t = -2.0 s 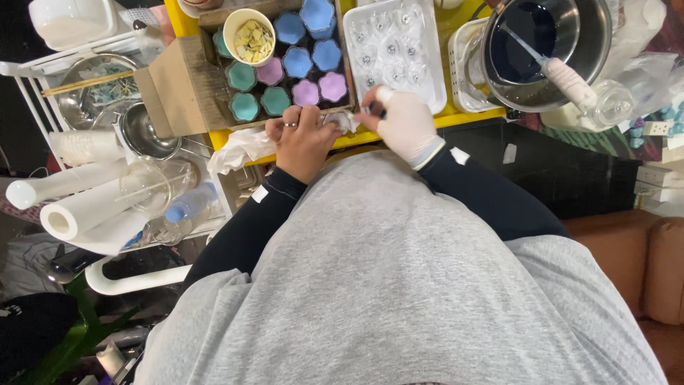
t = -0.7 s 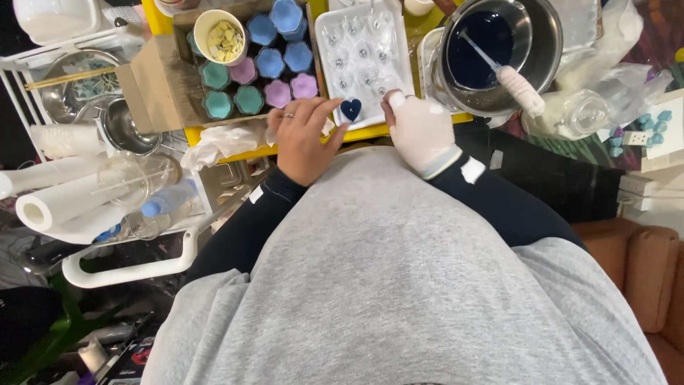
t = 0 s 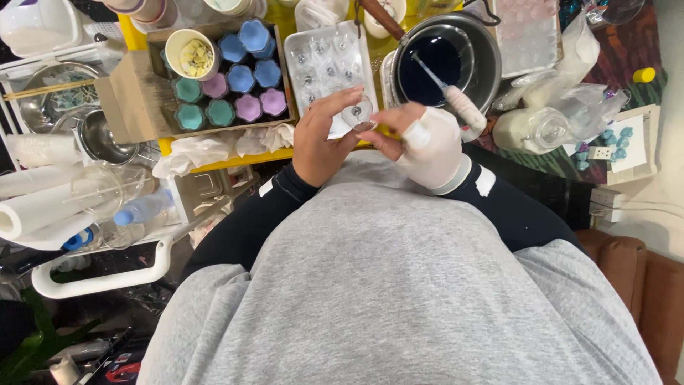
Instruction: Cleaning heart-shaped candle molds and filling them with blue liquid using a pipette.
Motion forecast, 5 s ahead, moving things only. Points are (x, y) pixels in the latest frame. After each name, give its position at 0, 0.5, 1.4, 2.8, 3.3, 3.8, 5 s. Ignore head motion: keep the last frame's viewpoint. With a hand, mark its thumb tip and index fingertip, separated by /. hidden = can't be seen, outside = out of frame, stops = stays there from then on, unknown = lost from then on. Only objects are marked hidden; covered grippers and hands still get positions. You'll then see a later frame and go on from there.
clear heart mold: (357, 111) (359, 111) (337, 97) (322, 93) (326, 94) (326, 90) (373, 71)
long spoon with wrapped handle: (449, 92) (449, 92) (449, 92) (451, 21) (430, 27) (423, 36) (468, 37)
left hand: (368, 127)/(355, 95) (371, 127)/(354, 101) (344, 119)/(335, 76) (327, 115)/(309, 70) (335, 117)/(324, 73) (335, 116)/(319, 75) (379, 93)/(365, 58)
right hand: (361, 141)/(369, 118) (359, 130)/(366, 95) (428, 154)/(450, 104) (489, 20)/(493, 21) (462, 44)/(471, 39) (461, 33)/(464, 34) (513, 35)/(512, 42)

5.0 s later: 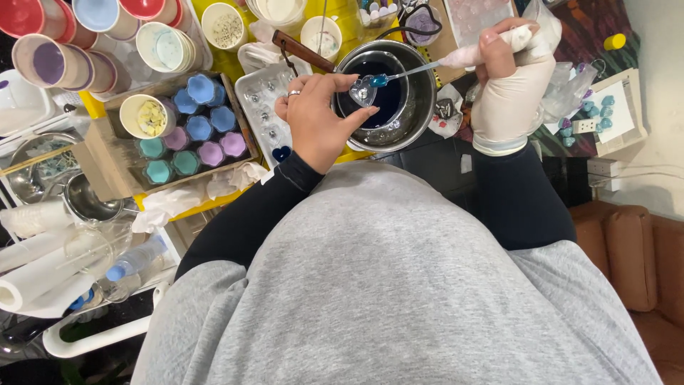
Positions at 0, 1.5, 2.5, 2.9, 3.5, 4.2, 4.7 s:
clear heart mold: (362, 92) (361, 89) (344, 94) (341, 94) (352, 101) (366, 100) (361, 99)
long spoon with wrapped handle: (449, 60) (470, 71) (437, 63) (423, 73) (444, 66) (440, 90) (436, 104)
left hand: (372, 111)/(352, 81) (371, 107)/(348, 79) (353, 112)/(333, 87) (353, 113)/(331, 87) (360, 118)/(342, 91) (376, 120)/(354, 92) (369, 118)/(351, 89)
right hand: (491, 36)/(491, 42) (503, 70)/(514, 69) (473, 43)/(474, 48) (447, 56)/(452, 53) (485, 46)/(487, 46) (472, 79)/(478, 80) (454, 108)/(465, 111)

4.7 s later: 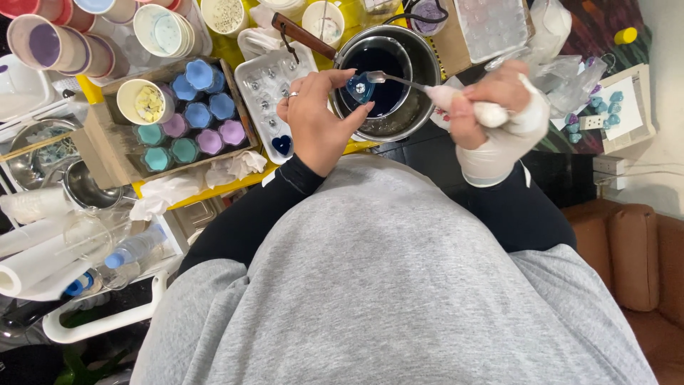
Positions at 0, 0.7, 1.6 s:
clear heart mold: (360, 88) (340, 100) (358, 92)
long spoon with wrapped handle: (436, 94) (421, 74) (443, 73)
left hand: (368, 107)/(350, 77) (349, 117)/(331, 91) (365, 111)/(349, 81)
right hand: (454, 98)/(465, 102) (450, 57)/(453, 55) (483, 54)/(487, 53)

